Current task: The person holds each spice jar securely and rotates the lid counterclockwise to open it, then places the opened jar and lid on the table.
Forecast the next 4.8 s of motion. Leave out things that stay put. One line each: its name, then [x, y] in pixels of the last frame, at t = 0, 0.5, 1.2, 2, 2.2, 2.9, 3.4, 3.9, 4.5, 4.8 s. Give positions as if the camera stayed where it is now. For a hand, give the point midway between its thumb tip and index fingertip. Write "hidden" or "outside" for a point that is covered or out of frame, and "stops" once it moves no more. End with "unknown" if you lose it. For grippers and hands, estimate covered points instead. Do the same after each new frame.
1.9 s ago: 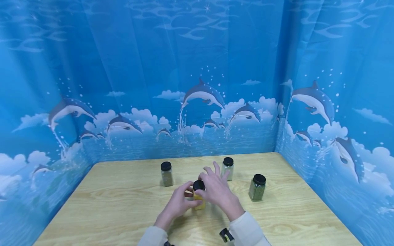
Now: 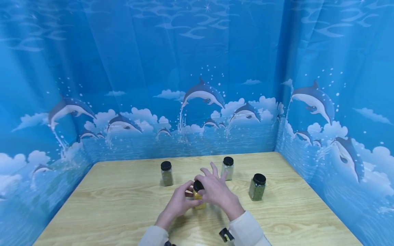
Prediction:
black lid of the yellow spice jar: [199, 186] [199, 181] [214, 177] [212, 191] [212, 192] [212, 198] stops
left hand: [201, 195] [202, 194] [202, 195] [201, 195] [201, 195] [201, 195] [202, 195] [202, 195] [201, 193] [186, 187]
right hand: [196, 188] [196, 182] [208, 178] [212, 194] [211, 194] [212, 200] [213, 201] [210, 189] [210, 182] [205, 171]

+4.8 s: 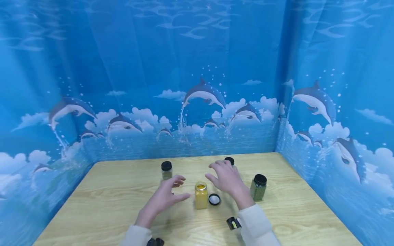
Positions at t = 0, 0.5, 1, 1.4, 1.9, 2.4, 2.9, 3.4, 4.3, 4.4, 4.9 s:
glass jar of brown spice: [167, 175] [167, 175] [167, 177] [168, 177] [168, 183] [167, 189] [167, 196] stops
black lid of the brown spice jar: [166, 165] [166, 165] [166, 166] [167, 165] [166, 172] [165, 177] [165, 184] stops
left hand: [187, 187] [158, 172] [165, 175] [166, 176] [166, 182] [165, 189] [165, 196] stops
right hand: [206, 171] [189, 163] [179, 165] [179, 166] [179, 169] [176, 173] [168, 179] [164, 185] [163, 188] stops

